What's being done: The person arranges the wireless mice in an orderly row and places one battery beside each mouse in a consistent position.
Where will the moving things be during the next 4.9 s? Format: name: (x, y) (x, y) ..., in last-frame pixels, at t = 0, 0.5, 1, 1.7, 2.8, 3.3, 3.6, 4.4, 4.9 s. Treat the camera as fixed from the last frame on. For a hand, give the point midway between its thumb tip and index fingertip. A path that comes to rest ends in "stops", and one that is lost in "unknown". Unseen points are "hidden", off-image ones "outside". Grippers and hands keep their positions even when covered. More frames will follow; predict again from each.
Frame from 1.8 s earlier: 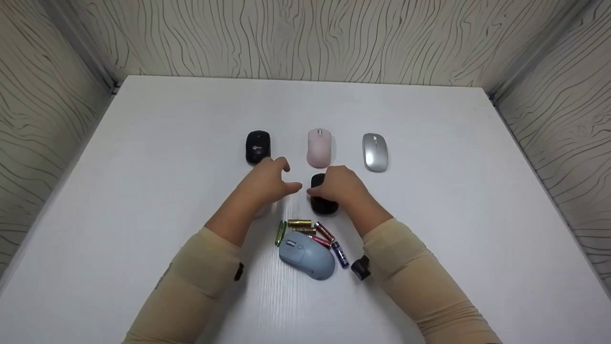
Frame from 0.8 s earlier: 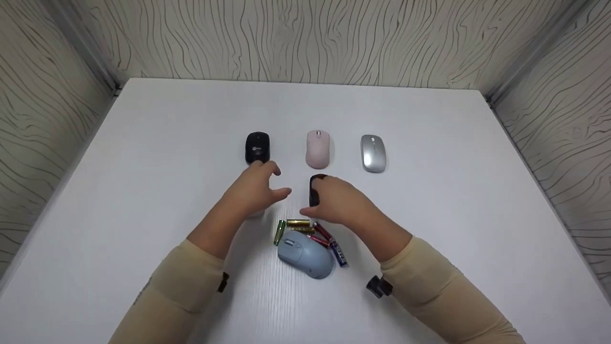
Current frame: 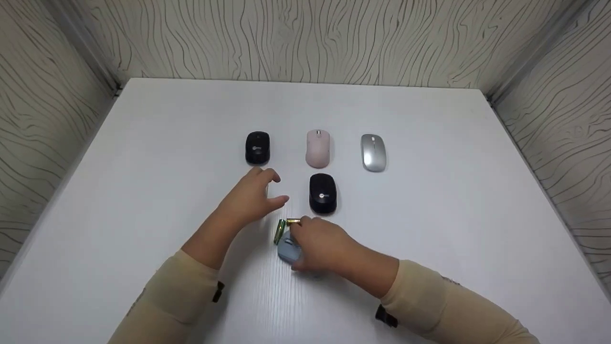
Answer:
light blue wireless mouse: (300, 253) (299, 254) (300, 250) (323, 203) (374, 186) (378, 189) stops
left hand: (291, 199) (292, 199) (292, 198) (303, 184) (344, 171) (352, 176) (351, 180) (347, 183) (344, 182)
right hand: (302, 259) (302, 259) (305, 256) (327, 213) (381, 182) stops

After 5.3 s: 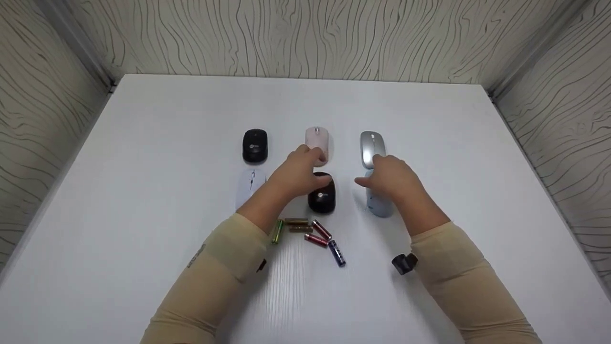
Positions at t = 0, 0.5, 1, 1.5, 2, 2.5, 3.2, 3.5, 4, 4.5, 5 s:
green battery: (278, 231) (278, 231) (278, 231) (278, 231) (278, 231) (278, 231) (277, 234) (278, 233) (288, 217) (326, 182) (370, 154)
left hand: (335, 178) (317, 179) (300, 180) (294, 186) (287, 184) (281, 186) (284, 190) (283, 190) (286, 188) (304, 177) (320, 162)
right hand: (374, 181) (348, 184) (337, 191) (326, 199) (304, 213) (288, 237) (288, 238) (290, 237) (298, 226) (332, 193) (375, 167)

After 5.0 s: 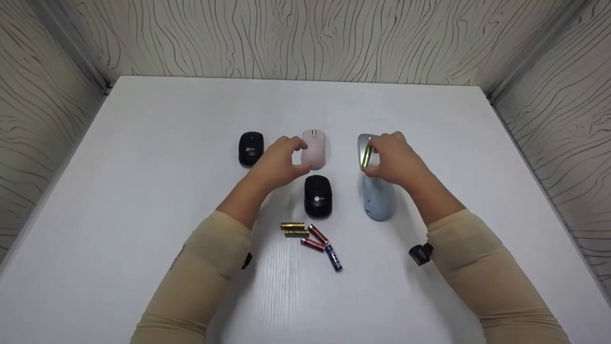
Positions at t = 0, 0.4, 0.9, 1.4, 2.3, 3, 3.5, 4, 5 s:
green battery: (367, 157) (387, 147) (390, 147) (385, 151) stops
left hand: (316, 166) (322, 159) (335, 156) (337, 156) (336, 158) (327, 160) (317, 163) (314, 171) (308, 204)
right hand: (373, 170) (393, 161) (396, 159) (391, 164) (388, 162) (392, 159) (378, 159) (362, 168) (340, 248)

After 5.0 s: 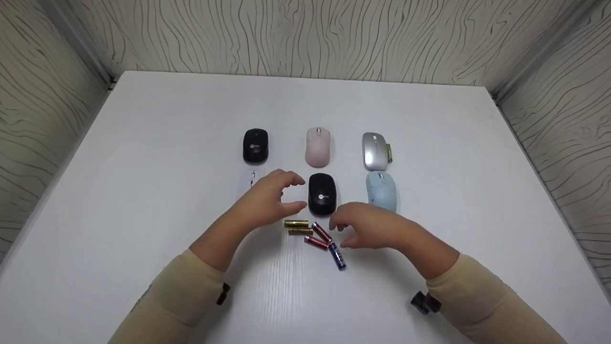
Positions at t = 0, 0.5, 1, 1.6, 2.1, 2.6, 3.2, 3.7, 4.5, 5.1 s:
dark blue battery: (337, 255) (338, 256) (339, 259) (341, 258) (315, 293) (308, 281) (316, 258) (317, 256) (319, 257) (320, 252)
right hand: (344, 247) (343, 263) (345, 271) (346, 271) (321, 305) (315, 293) (323, 270) (322, 268) stops

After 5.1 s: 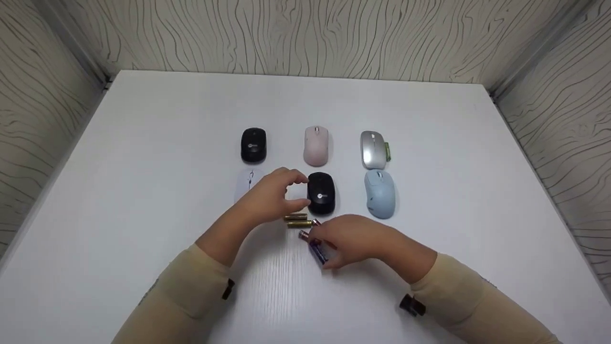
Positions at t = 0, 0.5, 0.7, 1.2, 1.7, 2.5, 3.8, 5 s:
dark blue battery: (319, 251) (325, 209) (330, 182) (332, 144) (333, 143) (331, 146) stops
left hand: (316, 201) (315, 181) (314, 167) (314, 148) (314, 148) (314, 150) (304, 172) (306, 200)
right hand: (325, 264) (332, 222) (333, 195) (337, 157) (340, 154) (338, 153) (332, 188) (330, 240)

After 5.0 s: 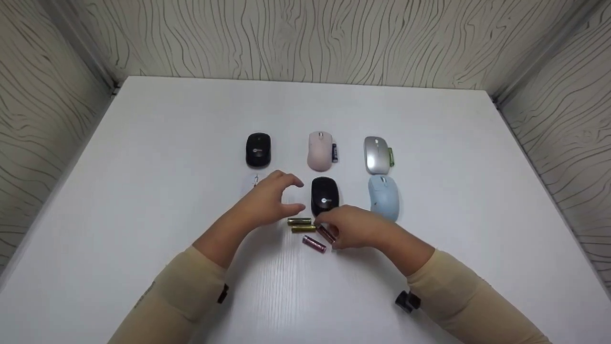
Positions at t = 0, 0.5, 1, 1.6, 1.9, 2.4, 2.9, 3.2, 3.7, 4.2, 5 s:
red battery: (314, 245) (314, 245) (314, 245) (314, 245) (314, 245) (314, 245) (302, 273) (308, 265) (313, 249) (317, 235) (314, 235)
left hand: (311, 205) (312, 206) (313, 207) (313, 208) (313, 208) (312, 219) (309, 269) (309, 265) (316, 249) (320, 230) (316, 232)

